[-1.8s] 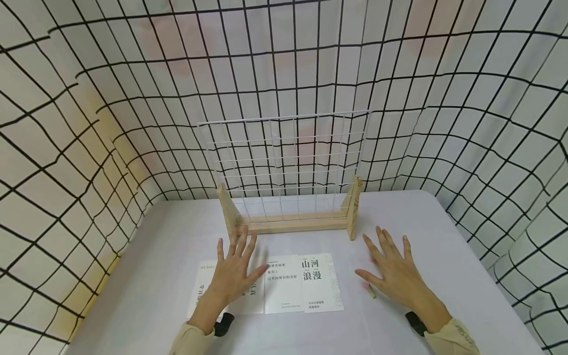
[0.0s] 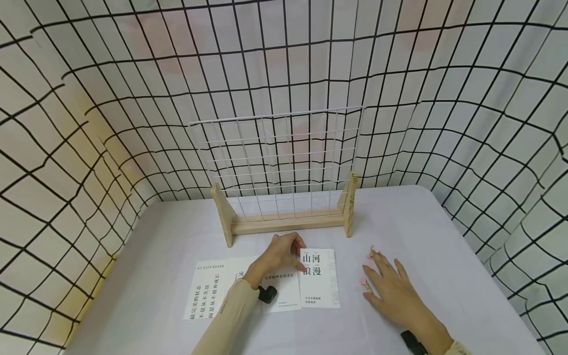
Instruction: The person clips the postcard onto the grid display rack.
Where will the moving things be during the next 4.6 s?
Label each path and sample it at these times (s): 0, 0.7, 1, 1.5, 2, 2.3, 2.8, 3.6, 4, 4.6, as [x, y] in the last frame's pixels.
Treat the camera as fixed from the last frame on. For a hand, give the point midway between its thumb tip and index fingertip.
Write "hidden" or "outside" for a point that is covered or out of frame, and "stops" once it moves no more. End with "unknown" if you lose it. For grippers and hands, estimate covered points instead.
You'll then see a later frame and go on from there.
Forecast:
white postcard with large 山河浪漫 text: [319, 278] [318, 271] [318, 266] [310, 252] [294, 233] [282, 221] [259, 198] [237, 165] [233, 163] [229, 163]
wooden clip with pink heart: [364, 282] [363, 281] [363, 281] [364, 280] [359, 279] [353, 270] [346, 256] [339, 253] [325, 231] [257, 151]
left hand: [309, 258] [310, 250] [308, 243] [299, 231] [283, 215] [270, 203] [247, 182] [222, 149] [219, 146] [218, 144]
right hand: [366, 280] [366, 283] [365, 281] [366, 278] [362, 280] [354, 271] [349, 258] [342, 253] [328, 232] [267, 149]

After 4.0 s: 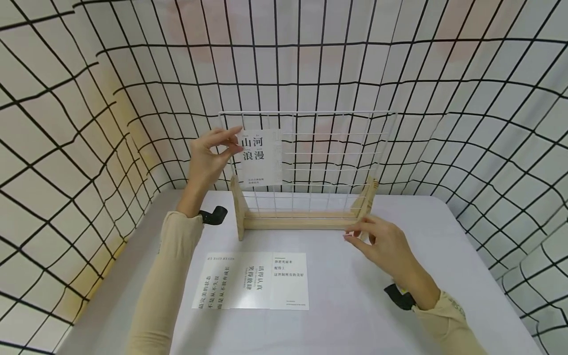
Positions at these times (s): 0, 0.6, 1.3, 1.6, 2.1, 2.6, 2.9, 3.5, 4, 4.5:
wooden clip with pink heart: [348, 234] [290, 147] [270, 129] stops
right hand: [349, 235] [297, 146] [275, 126] [280, 124] stops

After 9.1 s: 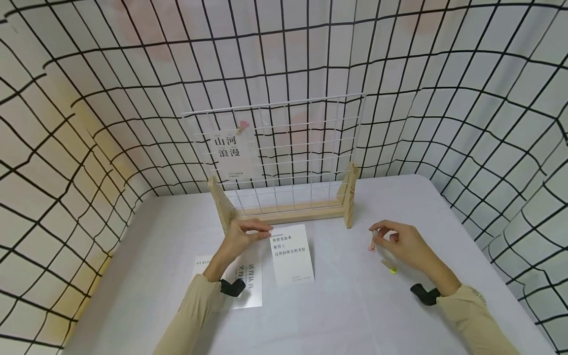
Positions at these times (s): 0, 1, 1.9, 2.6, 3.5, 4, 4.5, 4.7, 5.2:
white postcard with three lines of small text: [292, 254] [294, 209] [308, 164] [308, 150] stops
wooden clip with pale decoration: [375, 234] [361, 230] [358, 231] [355, 231] [340, 139] [324, 120] [319, 118] stops
left hand: [275, 231] [276, 192] [291, 146] [292, 132] [290, 126] stops
right hand: [375, 235] [365, 230] [361, 231] [359, 231] [352, 136] [333, 117] [325, 115] stops

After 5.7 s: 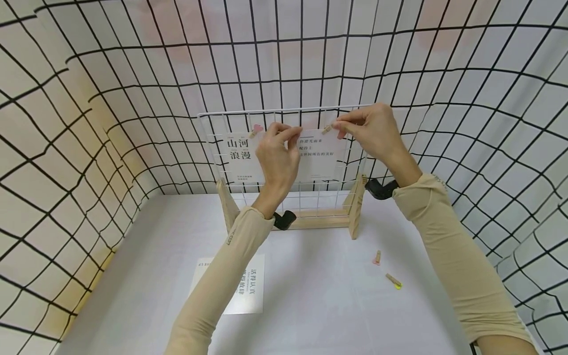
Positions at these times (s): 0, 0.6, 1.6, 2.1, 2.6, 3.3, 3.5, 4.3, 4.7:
left hand: [302, 131] [303, 131] [284, 145] [249, 214] [241, 256] [241, 263] [241, 263] [241, 260] [241, 256]
right hand: [337, 125] [337, 124] [347, 136] [368, 207] [379, 252] [379, 259] stops

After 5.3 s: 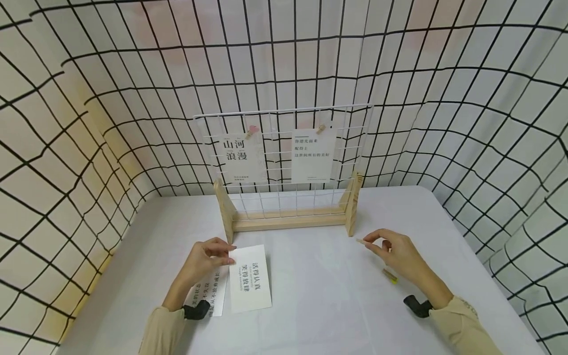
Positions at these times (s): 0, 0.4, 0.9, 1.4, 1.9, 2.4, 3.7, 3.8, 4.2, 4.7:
white postcard with 活得认真 笑得放肆 text: [249, 278] [259, 269] [260, 232] [259, 216] [252, 210] [253, 204] stops
wooden clip with small pink decoration: [364, 243] [356, 235] [349, 238] [340, 235] [313, 214] [282, 196] [260, 185] stops
left hand: [239, 255] [242, 249] [238, 227] [236, 220] [234, 219] [235, 215] [237, 212] stops
right hand: [369, 244] [364, 238] [355, 239] [347, 235] [318, 214] [292, 196] [269, 183] stops

